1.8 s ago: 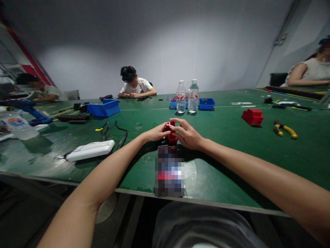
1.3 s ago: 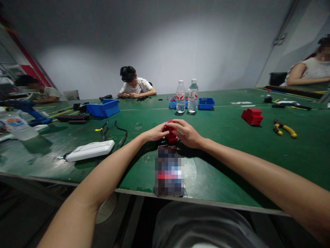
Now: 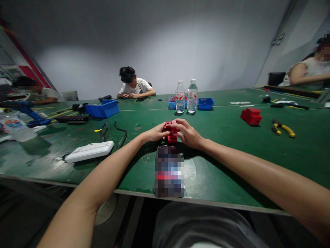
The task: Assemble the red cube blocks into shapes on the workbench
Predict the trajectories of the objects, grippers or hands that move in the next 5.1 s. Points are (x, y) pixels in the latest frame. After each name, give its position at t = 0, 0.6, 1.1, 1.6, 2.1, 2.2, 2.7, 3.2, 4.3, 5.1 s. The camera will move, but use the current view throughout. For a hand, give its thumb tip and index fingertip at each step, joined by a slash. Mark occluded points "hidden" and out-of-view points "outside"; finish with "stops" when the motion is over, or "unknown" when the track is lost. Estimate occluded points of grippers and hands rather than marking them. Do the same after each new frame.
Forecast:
flat red square piece: hidden hidden hidden hidden hidden hidden hidden hidden (175, 132) (179, 125)
left hand: (172, 133)/(174, 124) (172, 133)/(174, 125) (172, 133)/(174, 125) (172, 133)/(174, 124) (172, 133)/(174, 125) (172, 133)/(174, 124) (170, 132)/(175, 127) (172, 128)/(174, 127) stops
right hand: (176, 133)/(170, 126) (175, 133)/(168, 127) (174, 133)/(167, 126) (174, 133)/(168, 125) (173, 133)/(171, 128) (173, 133)/(171, 129) (177, 133)/(174, 128) (173, 143)/(169, 121) (174, 137)/(173, 124) (179, 129)/(175, 118)

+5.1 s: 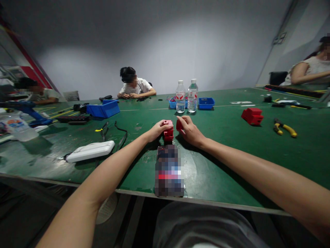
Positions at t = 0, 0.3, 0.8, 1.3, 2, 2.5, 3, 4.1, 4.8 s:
right hand: (179, 129)/(175, 118) (176, 128)/(178, 123) (179, 121)/(179, 124) (179, 120)/(180, 127) (179, 128)/(180, 121) (180, 131)/(180, 123) (181, 130)/(178, 128) (176, 131)/(178, 123) (177, 126)/(180, 118)

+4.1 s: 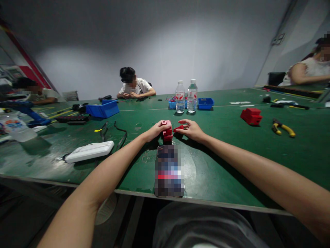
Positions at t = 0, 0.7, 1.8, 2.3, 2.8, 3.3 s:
flat red square piece: (179, 128) (179, 121) (178, 121) (175, 125) (176, 128) (175, 128)
right hand: (176, 131)/(177, 123) (177, 126)/(180, 118) (177, 128)/(179, 115) (174, 132)/(174, 120) (175, 135)/(172, 124) (176, 134)/(174, 124)

